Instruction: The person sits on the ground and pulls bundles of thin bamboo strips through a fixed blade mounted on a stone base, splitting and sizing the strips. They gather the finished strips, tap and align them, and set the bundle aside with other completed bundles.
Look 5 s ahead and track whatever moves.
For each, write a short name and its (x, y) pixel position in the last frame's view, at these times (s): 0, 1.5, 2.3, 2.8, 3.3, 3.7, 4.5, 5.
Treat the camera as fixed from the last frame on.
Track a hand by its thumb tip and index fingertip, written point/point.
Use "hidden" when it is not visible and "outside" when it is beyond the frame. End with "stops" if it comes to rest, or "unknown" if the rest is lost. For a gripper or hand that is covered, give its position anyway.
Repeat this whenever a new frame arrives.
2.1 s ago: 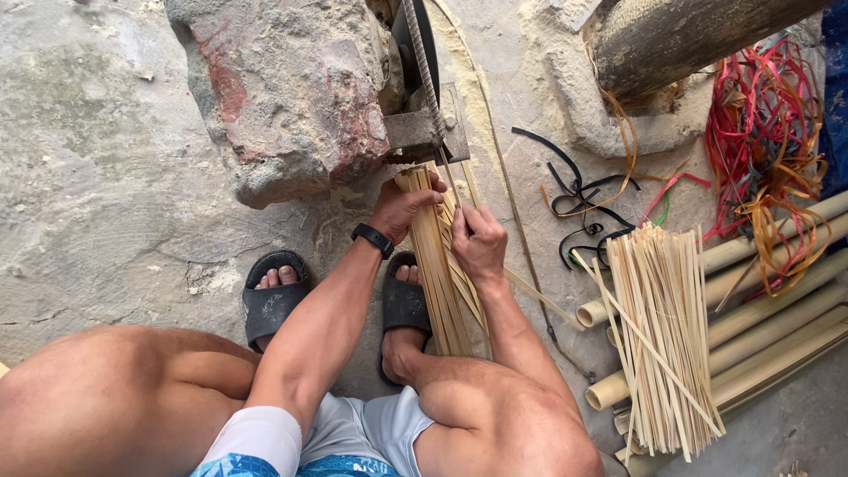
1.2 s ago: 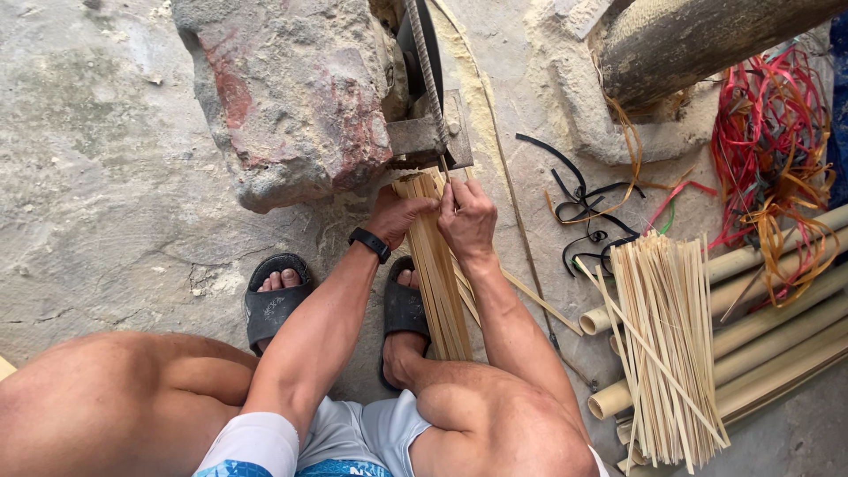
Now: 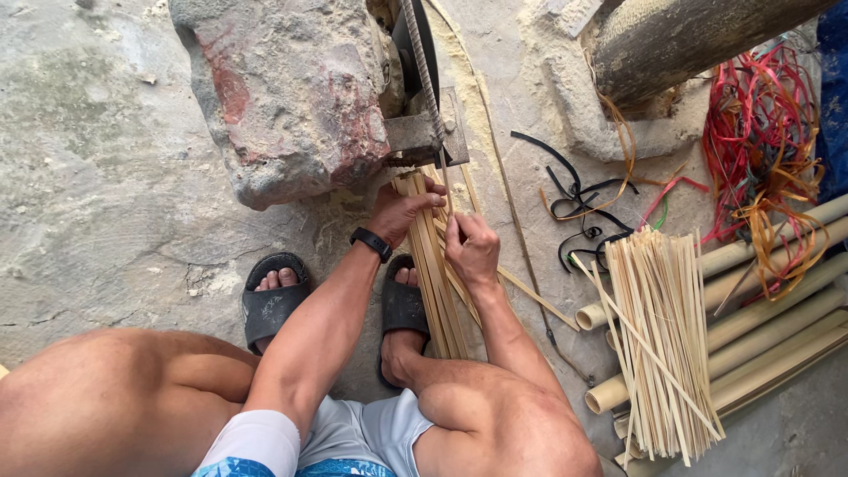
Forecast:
bundle of thin bamboo strips: (431, 265) (429, 266) (522, 323) (590, 282) (427, 266) (442, 254) (439, 269) (440, 265)
left hand: (443, 194)/(439, 179) (433, 195)/(426, 177) (547, 255)/(539, 235) (596, 207)/(590, 206) (402, 178)/(402, 175) (436, 200)/(434, 191) (423, 190)/(423, 177) (434, 190)/(433, 177)
right hand: (451, 212)/(449, 213) (457, 212)/(459, 212) (504, 361)/(536, 323) (577, 354)/(626, 332) (439, 308)/(466, 275) (436, 283)/(464, 251) (457, 198)/(454, 198) (464, 214)/(466, 207)

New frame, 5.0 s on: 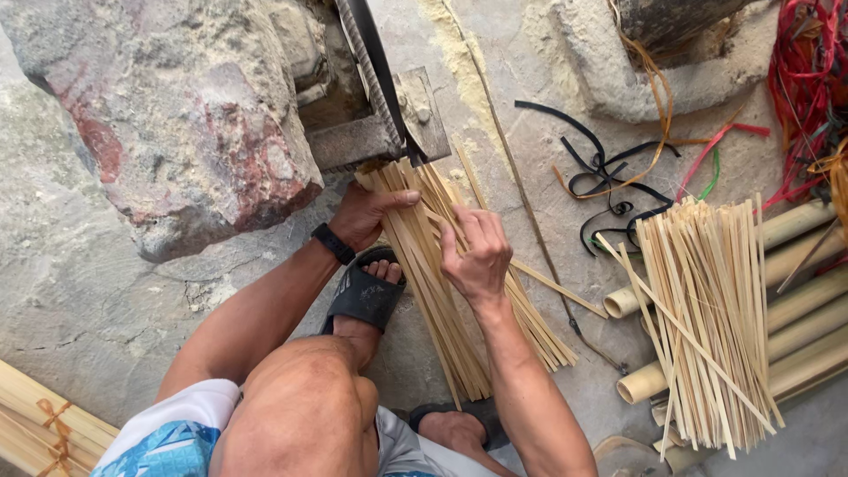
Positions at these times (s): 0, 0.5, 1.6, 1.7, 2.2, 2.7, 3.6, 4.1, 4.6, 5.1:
right hand: (445, 220)/(448, 211) (431, 199)/(432, 192) (446, 213)/(446, 209) (450, 230)/(454, 218) (438, 203)/(439, 201) (450, 225)/(453, 218) (444, 235)/(454, 209) (435, 197)/(434, 193) (450, 232)/(458, 217) (424, 190)/(423, 192)

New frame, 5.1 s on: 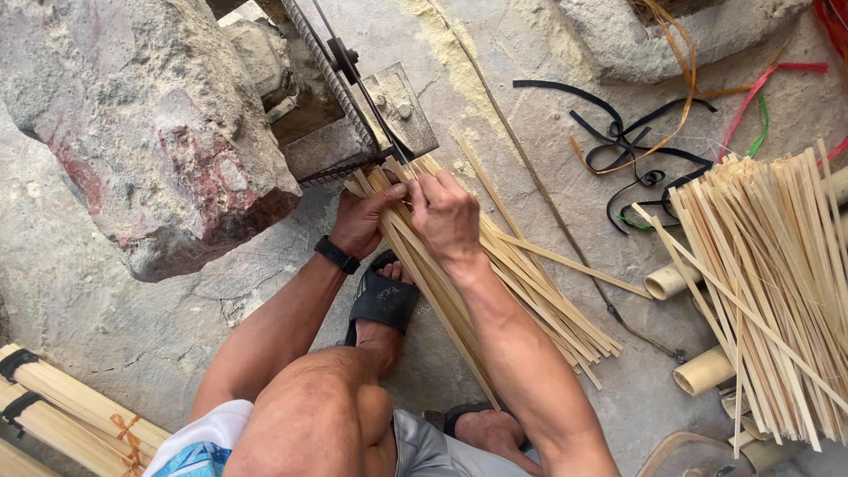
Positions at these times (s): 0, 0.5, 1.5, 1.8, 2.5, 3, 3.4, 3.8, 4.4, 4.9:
right hand: (417, 186)/(418, 188) (422, 193)/(423, 191) (433, 204)/(434, 202) (423, 189)/(423, 187) (411, 182)/(413, 175) (439, 223)/(436, 219) (423, 193)/(423, 184) (438, 209)/(441, 202) (425, 192)/(426, 197) (440, 219)/(439, 211)

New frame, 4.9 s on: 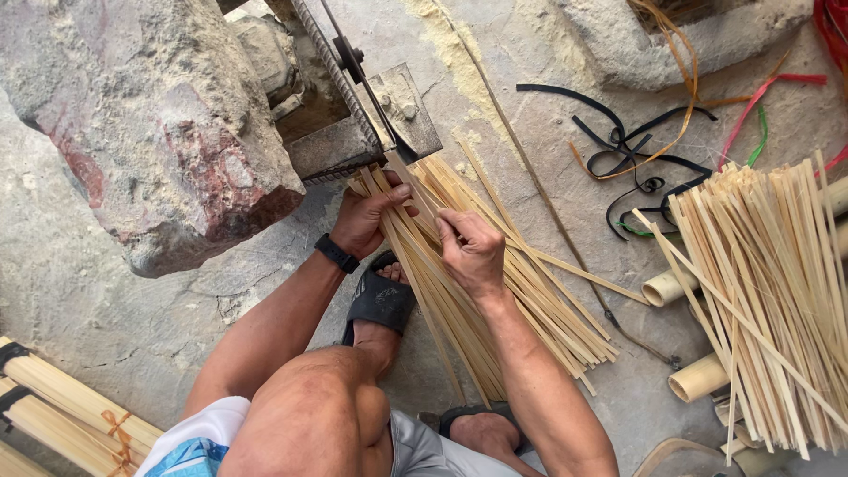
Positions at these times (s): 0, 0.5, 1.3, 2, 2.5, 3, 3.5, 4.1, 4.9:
bundle of thin bamboo strips: (432, 278) (428, 279) (428, 281) (426, 287) (438, 305) (426, 318) (423, 277) (430, 271) (421, 274)
left hand: (403, 189)/(404, 176) (404, 188)/(404, 177) (397, 196)/(395, 179) (403, 190)/(401, 177) (410, 203)/(406, 194) (393, 213)/(394, 202) (402, 196)/(399, 178) (407, 183)/(408, 174) (398, 187)/(398, 178)
right hand: (441, 220)/(440, 212) (419, 182)/(420, 184) (439, 219)/(442, 211) (417, 186)/(419, 185) (445, 255)/(444, 244) (476, 281)/(469, 261) (426, 193)/(424, 177) (448, 218)/(445, 210) (431, 202)/(431, 203)

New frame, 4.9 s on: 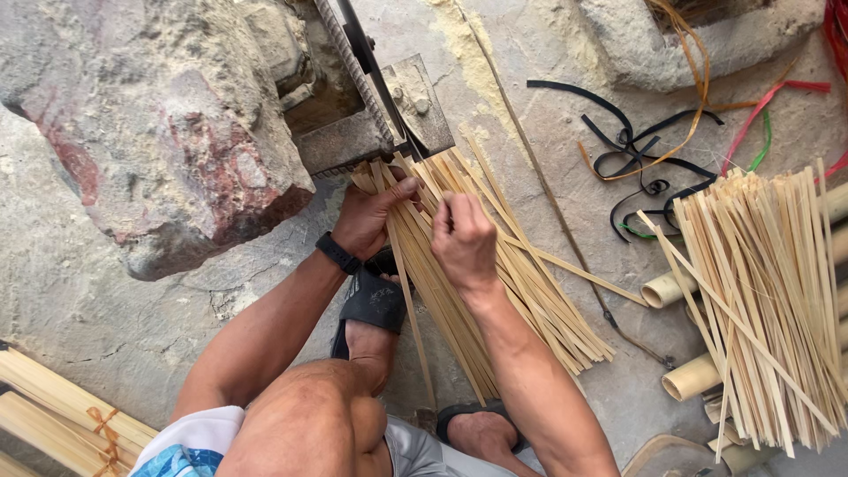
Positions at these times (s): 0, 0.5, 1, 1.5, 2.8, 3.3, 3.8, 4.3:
left hand: (409, 184)/(407, 175) (419, 182)/(419, 173) (416, 191)/(415, 173) (416, 186)/(415, 173) (424, 181)/(419, 185) (423, 187)/(419, 193) (415, 190)/(414, 178) (420, 187)/(421, 175)
right hand: (442, 201)/(442, 202) (460, 225)/(460, 215) (453, 205)/(452, 194) (438, 194)/(439, 182) (461, 238)/(453, 234) (478, 228)/(477, 219) (427, 179)/(426, 179) (451, 221)/(450, 214)

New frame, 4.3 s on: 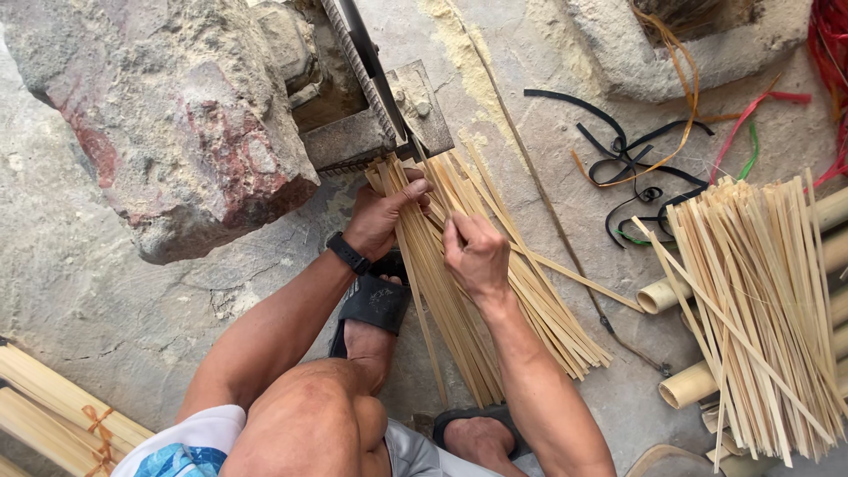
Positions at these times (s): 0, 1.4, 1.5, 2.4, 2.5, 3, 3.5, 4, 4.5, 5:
right hand: (450, 220)/(449, 214) (452, 226)/(453, 218) (453, 214)/(449, 217) (450, 222)/(450, 210) (443, 205)/(444, 193) (456, 232)/(461, 220) (436, 194)/(437, 186) (448, 214)/(448, 208) (457, 228)/(463, 216) (430, 182)/(430, 175)

